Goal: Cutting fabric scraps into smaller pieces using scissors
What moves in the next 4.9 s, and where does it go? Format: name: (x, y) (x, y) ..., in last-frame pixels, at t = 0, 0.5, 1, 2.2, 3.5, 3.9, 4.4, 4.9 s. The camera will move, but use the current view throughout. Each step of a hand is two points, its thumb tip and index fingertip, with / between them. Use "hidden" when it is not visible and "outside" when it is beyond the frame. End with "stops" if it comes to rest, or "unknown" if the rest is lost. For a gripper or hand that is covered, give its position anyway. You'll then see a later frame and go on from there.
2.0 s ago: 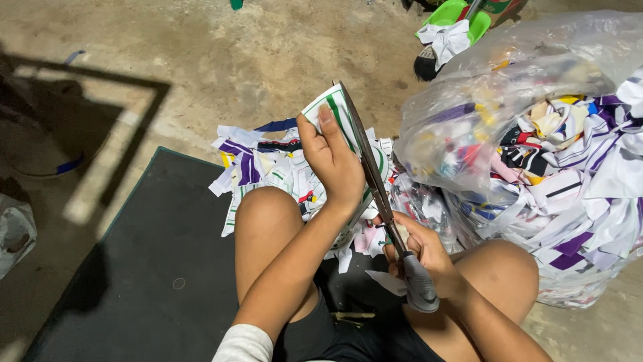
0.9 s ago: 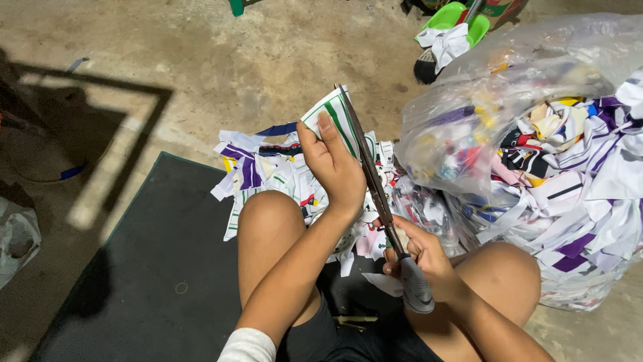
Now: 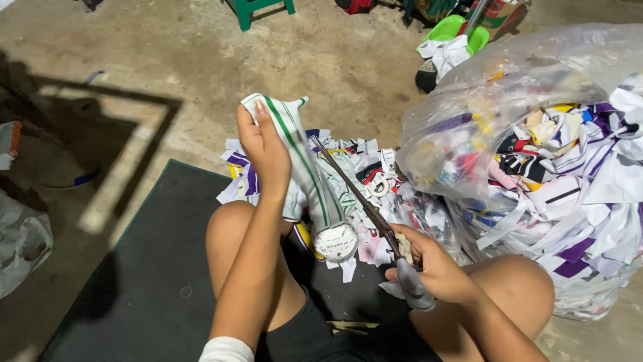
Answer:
large scissors with gray wrapped handle: (380, 221) (396, 224) (422, 197) (450, 122) (395, 223) (396, 219) (392, 212) (393, 207)
white fabric scrap with green stripes: (298, 156) (310, 159) (358, 198) (386, 185) (339, 147) (351, 144) (371, 158) (374, 161)
left hand: (256, 106)/(265, 123) (297, 126)/(300, 124) (345, 153)/(356, 147) (407, 161)/(408, 156) (324, 107)/(326, 122) (339, 118)/(347, 114) (358, 129)/(352, 94) (359, 131)/(346, 94)
right hand: (387, 275)/(382, 229) (394, 263)/(397, 241) (406, 230)/(420, 202) (411, 171)/(442, 136) (404, 280)/(391, 259) (406, 284)/(387, 238) (391, 271)/(382, 228) (391, 265)/(381, 217)

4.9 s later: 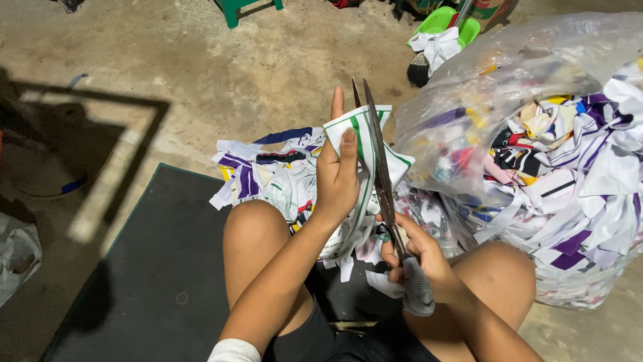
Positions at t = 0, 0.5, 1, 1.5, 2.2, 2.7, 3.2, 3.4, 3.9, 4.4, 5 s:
white fabric scrap with green stripes: (366, 164) (368, 164) (366, 160) (365, 159) (366, 160) (368, 158) (367, 159) (368, 158) (374, 167) (380, 174) (383, 174)
left hand: (349, 134)/(334, 94) (350, 134)/(338, 93) (346, 131)/(336, 91) (342, 131)/(334, 93) (347, 133)/(343, 97) (350, 134)/(349, 162) (354, 133)/(370, 132) (356, 135)/(360, 156) (365, 137)/(376, 161) (371, 140)/(378, 168) (375, 140)/(382, 167)
right hand: (387, 268)/(376, 219) (383, 271)/(375, 220) (385, 272)/(375, 206) (384, 273)/(375, 212) (381, 269)/(374, 213) (378, 263)/(373, 213) (378, 263)/(375, 212) stops

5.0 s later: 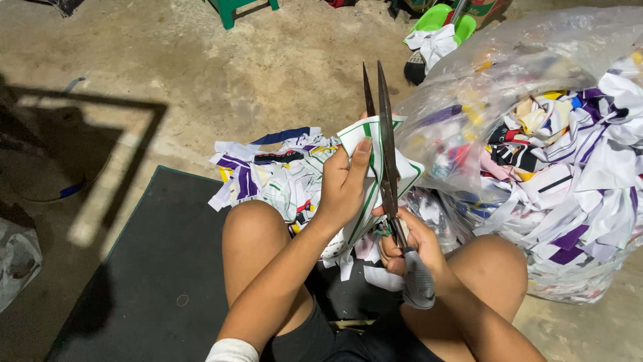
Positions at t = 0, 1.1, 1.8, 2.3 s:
large scissors with gray wrapped handle: (390, 201) (389, 200) (388, 197) (407, 193)
left hand: (366, 139)/(374, 166) (373, 138)/(385, 171) (352, 147)/(367, 159) (366, 136)/(389, 144)
right hand: (386, 265)/(374, 214) (380, 257)/(375, 213) (381, 250)/(376, 212) (403, 256)/(388, 205)

